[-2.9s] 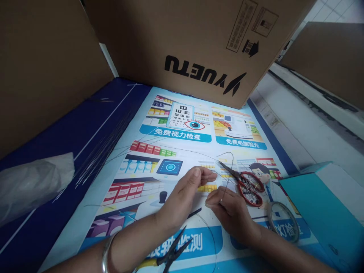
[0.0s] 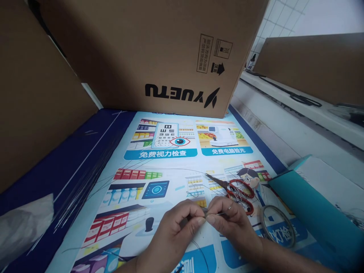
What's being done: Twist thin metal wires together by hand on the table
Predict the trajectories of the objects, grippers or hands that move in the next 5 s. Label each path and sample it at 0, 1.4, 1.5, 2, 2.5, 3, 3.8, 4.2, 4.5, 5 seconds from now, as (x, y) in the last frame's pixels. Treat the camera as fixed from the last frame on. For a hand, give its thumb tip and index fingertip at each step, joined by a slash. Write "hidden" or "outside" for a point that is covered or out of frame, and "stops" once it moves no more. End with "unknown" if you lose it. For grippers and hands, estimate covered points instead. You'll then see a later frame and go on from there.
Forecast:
thin looped metal wire: (214, 214) (214, 218) (214, 217) (216, 209) (224, 207) outside outside outside outside outside
left hand: (204, 216)/(202, 225) (199, 224)/(207, 227) (202, 221)/(207, 223) (194, 203)/(196, 206) (189, 198)/(197, 204) stops
right hand: (210, 218)/(212, 222) (211, 223)/(214, 229) (212, 221)/(213, 226) (210, 212)/(213, 216) (217, 211)/(220, 215) outside outside outside outside outside

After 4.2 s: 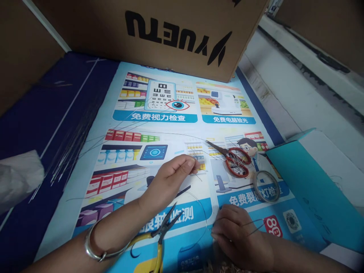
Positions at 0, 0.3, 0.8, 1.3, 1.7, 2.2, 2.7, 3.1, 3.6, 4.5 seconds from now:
thin looped metal wire: (227, 231) (227, 230) (227, 242) (221, 253) (218, 249) (217, 248) (215, 251) (215, 256) (214, 259) (214, 261)
right hand: (218, 232)/(215, 238) (218, 231)/(215, 237) (216, 238)/(214, 243) (203, 253)/(204, 255) (202, 253)/(203, 255) (202, 250)/(203, 254) (201, 249)/(206, 256) (199, 255)/(200, 261) stops

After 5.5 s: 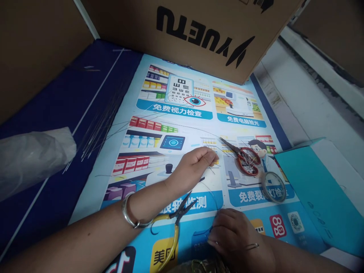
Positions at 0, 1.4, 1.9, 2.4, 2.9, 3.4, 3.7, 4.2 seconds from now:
thin looped metal wire: (227, 245) (230, 255) (236, 226) (264, 192) (266, 192) (252, 188) (249, 189) (246, 188)
left hand: (214, 151)/(219, 162) (214, 151)/(219, 162) (213, 150)/(219, 162) (218, 154)/(221, 165) (219, 158)/(226, 166) (217, 159)/(221, 166) stops
right hand: (213, 236)/(213, 244) (216, 237)/(216, 247) (225, 224)/(223, 229) (255, 190)/(255, 193) (258, 190)/(258, 194) (246, 187)/(246, 190) (244, 188)/(243, 191) (242, 186)/(241, 190)

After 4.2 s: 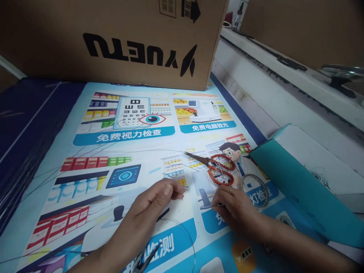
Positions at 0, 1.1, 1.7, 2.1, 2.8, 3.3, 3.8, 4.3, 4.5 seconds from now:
left hand: (171, 186)/(181, 192) (172, 185)/(182, 192) (173, 184)/(183, 191) (174, 187)/(183, 192) (174, 187)/(184, 192) (177, 191)/(185, 194) (205, 208)/(211, 213) (209, 204)/(214, 211) (208, 203)/(213, 211)

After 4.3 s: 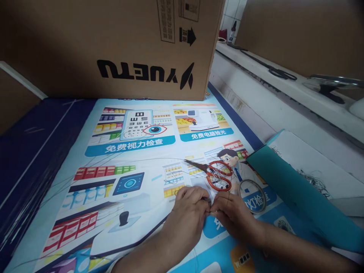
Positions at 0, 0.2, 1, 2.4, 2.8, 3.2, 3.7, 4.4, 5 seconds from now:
right hand: (216, 211)/(214, 215) (214, 210)/(214, 216) (215, 205)/(216, 210) (213, 209)/(213, 213) (213, 210)/(214, 216) (214, 214)/(214, 215) (219, 223)/(218, 211) (221, 210)/(223, 218) (221, 210)/(223, 219)

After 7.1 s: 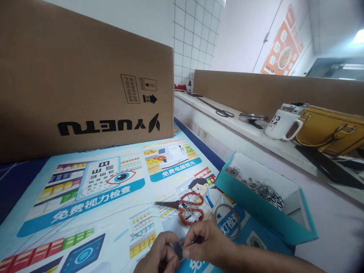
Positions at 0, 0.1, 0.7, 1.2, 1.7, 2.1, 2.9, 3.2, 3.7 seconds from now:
thin looped metal wire: (188, 246) (188, 239) (186, 240) (179, 250) (173, 243) (181, 240) (159, 269) (158, 272) (158, 272)
right hand: (180, 257)/(186, 251) (186, 248)/(191, 244) (190, 233)/(195, 235) (176, 254)/(184, 258) (167, 253)/(174, 255) (173, 251)/(180, 253) outside outside outside

